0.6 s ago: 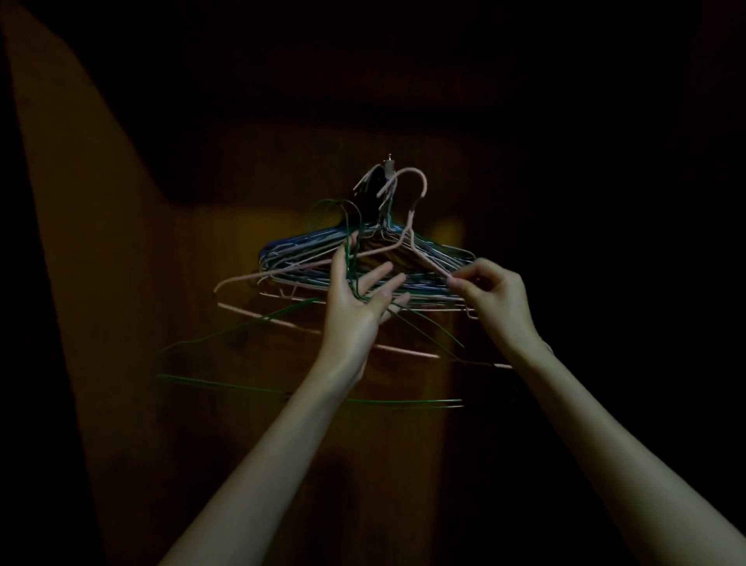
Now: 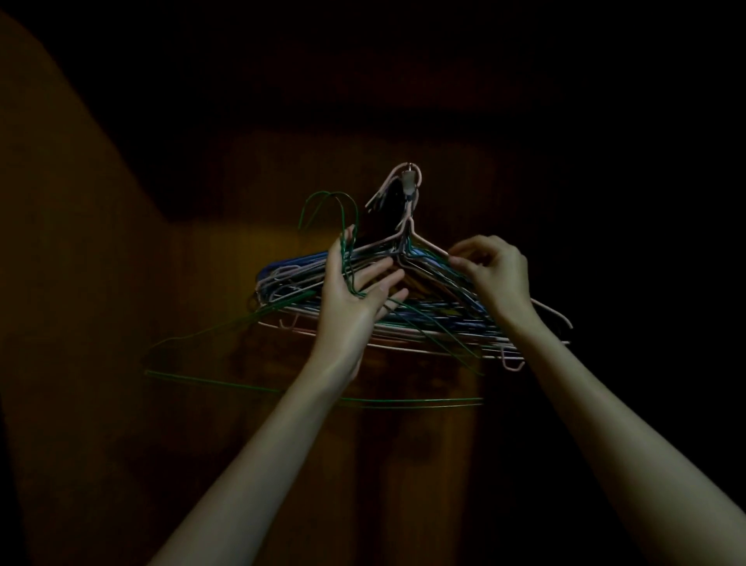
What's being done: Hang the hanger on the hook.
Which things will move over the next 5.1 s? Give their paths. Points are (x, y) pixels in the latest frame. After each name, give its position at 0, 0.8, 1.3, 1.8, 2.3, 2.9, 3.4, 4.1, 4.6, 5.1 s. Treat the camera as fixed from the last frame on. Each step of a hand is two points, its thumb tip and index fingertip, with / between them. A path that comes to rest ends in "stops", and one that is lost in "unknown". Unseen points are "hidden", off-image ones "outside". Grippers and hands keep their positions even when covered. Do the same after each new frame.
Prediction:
green wire hanger: (344, 347) (354, 353) (363, 351) (403, 299) stops
green wire hanger: (342, 351) (351, 357) (359, 358) (359, 352) (364, 344) (362, 344) (367, 342) (416, 293) (407, 304) (405, 305)
left hand: (387, 280)/(357, 225) (394, 294)/(360, 239) (400, 293)/(362, 238) (400, 288)/(363, 232) (402, 281)/(369, 223) (400, 280)/(368, 220) (405, 276)/(368, 216) (362, 257)/(352, 229) (361, 289)/(356, 258) (356, 293)/(353, 252)
right hand: (449, 258)/(448, 253) (455, 275)/(453, 261) (419, 317)/(417, 314) (470, 274)/(465, 272) (468, 264)/(457, 256) (475, 291)/(464, 263) (435, 318)/(434, 307) (486, 271)/(481, 269) (473, 294)/(474, 288) (460, 298)/(476, 260)

